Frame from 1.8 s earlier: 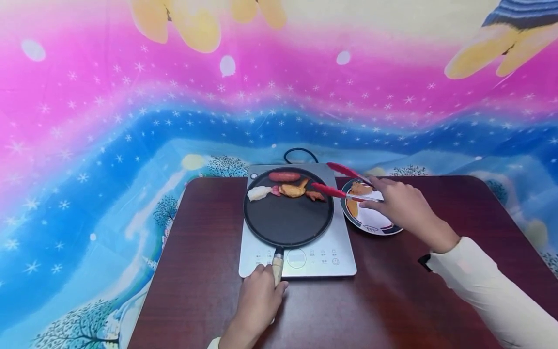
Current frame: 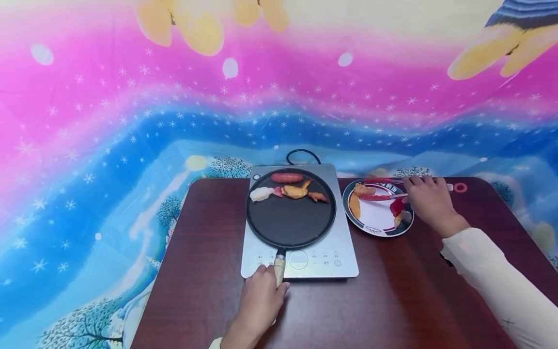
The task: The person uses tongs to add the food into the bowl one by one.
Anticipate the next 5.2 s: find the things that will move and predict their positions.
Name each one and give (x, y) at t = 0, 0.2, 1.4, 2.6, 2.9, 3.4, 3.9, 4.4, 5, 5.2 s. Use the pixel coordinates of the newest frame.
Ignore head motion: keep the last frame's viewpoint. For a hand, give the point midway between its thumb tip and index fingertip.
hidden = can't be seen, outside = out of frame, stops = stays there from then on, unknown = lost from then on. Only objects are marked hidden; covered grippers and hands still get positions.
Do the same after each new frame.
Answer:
red kitchen tongs: (401, 190) (400, 189) (404, 186) (354, 192) (339, 197) (324, 200) (314, 202) (312, 203) stops
breaded chicken drumstick: (363, 190) (362, 190) (362, 182) (312, 190) (297, 197) (283, 202) (274, 204) stops
right hand: (408, 191) (407, 190) (410, 188) (363, 193) (347, 198) (332, 200) (321, 203) (319, 204) stops

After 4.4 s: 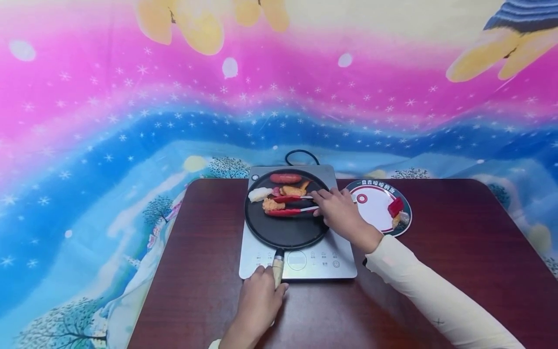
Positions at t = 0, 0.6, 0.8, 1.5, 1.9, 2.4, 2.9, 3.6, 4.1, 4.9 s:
red kitchen tongs: (311, 204) (309, 205) (309, 204) (320, 202) (354, 196) (397, 190) (418, 205) (388, 225) (386, 226) (391, 225)
right hand: (318, 205) (315, 205) (316, 206) (325, 201) (360, 199) (402, 197) (423, 216) (394, 235) (393, 236) (400, 236)

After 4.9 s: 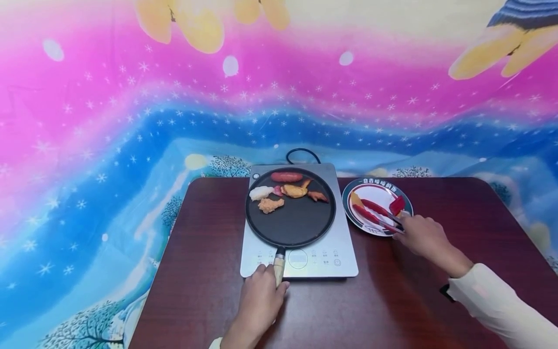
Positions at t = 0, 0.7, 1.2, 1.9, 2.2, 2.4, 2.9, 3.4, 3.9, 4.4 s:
red kitchen tongs: (392, 224) (395, 215) (368, 215) (349, 215) (347, 215) (347, 215) (348, 216) (348, 216) (367, 201) (413, 202)
flat yellow food slice: (357, 202) (351, 193) (323, 200) (308, 207) stops
right hand: (401, 235) (404, 225) (379, 221) (362, 223) (360, 221) (359, 222) (359, 223) (358, 221) (376, 210) (418, 223)

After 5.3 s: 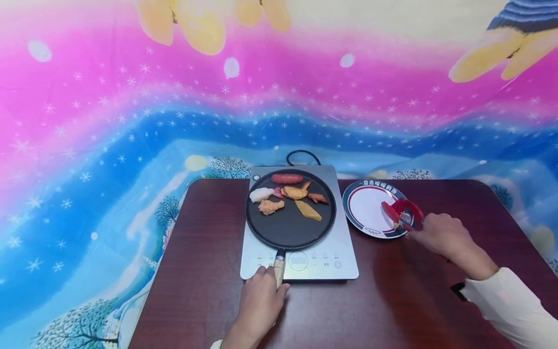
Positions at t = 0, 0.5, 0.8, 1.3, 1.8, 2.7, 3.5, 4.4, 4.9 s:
red kitchen tongs: (413, 226) (407, 221) (403, 219) (411, 220) (411, 220) (394, 214) (341, 220) (309, 227) (306, 229)
red meat piece: (398, 207) (389, 207) (383, 209) (383, 209) (383, 208) (362, 200) (304, 210) (276, 224) (274, 226)
right hand: (421, 244) (416, 239) (415, 235) (423, 232) (424, 235) (400, 220) (346, 225) (315, 233) (313, 235)

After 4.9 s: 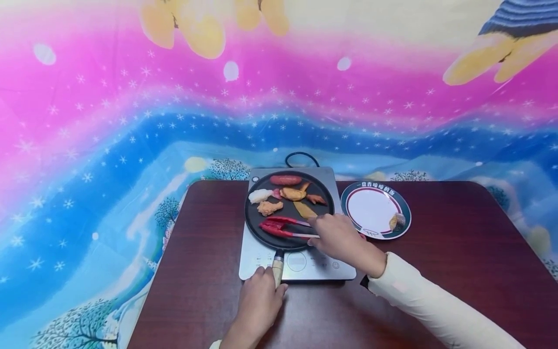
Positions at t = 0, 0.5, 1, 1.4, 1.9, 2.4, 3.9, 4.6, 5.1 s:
red kitchen tongs: (304, 230) (305, 230) (307, 231) (321, 227) (369, 221) (421, 237) (412, 233) stops
gray and yellow shellfish piece: (397, 221) (397, 221) (397, 221) (397, 221) (397, 221) (397, 221) (397, 221) (383, 214) (381, 211)
right hand: (311, 236) (311, 236) (313, 237) (328, 233) (378, 228) (431, 255) (423, 242) stops

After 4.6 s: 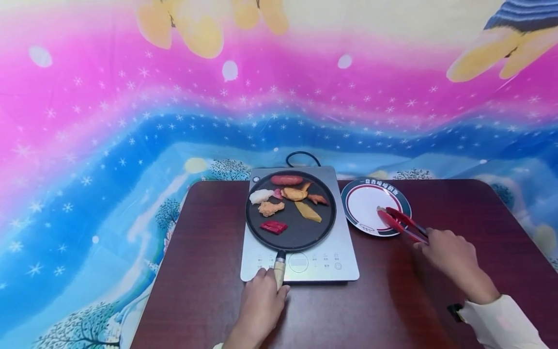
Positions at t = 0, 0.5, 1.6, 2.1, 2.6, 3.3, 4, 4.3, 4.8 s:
red kitchen tongs: (415, 233) (414, 231) (385, 229) (352, 237) (337, 240) (335, 241) (334, 242) (336, 239) (369, 224)
gray and yellow shellfish piece: (386, 216) (384, 213) (350, 209) (315, 222) (301, 228) stops
right hand: (427, 247) (426, 244) (394, 236) (362, 248) (346, 248) (345, 246) (343, 248) (344, 245) (379, 231)

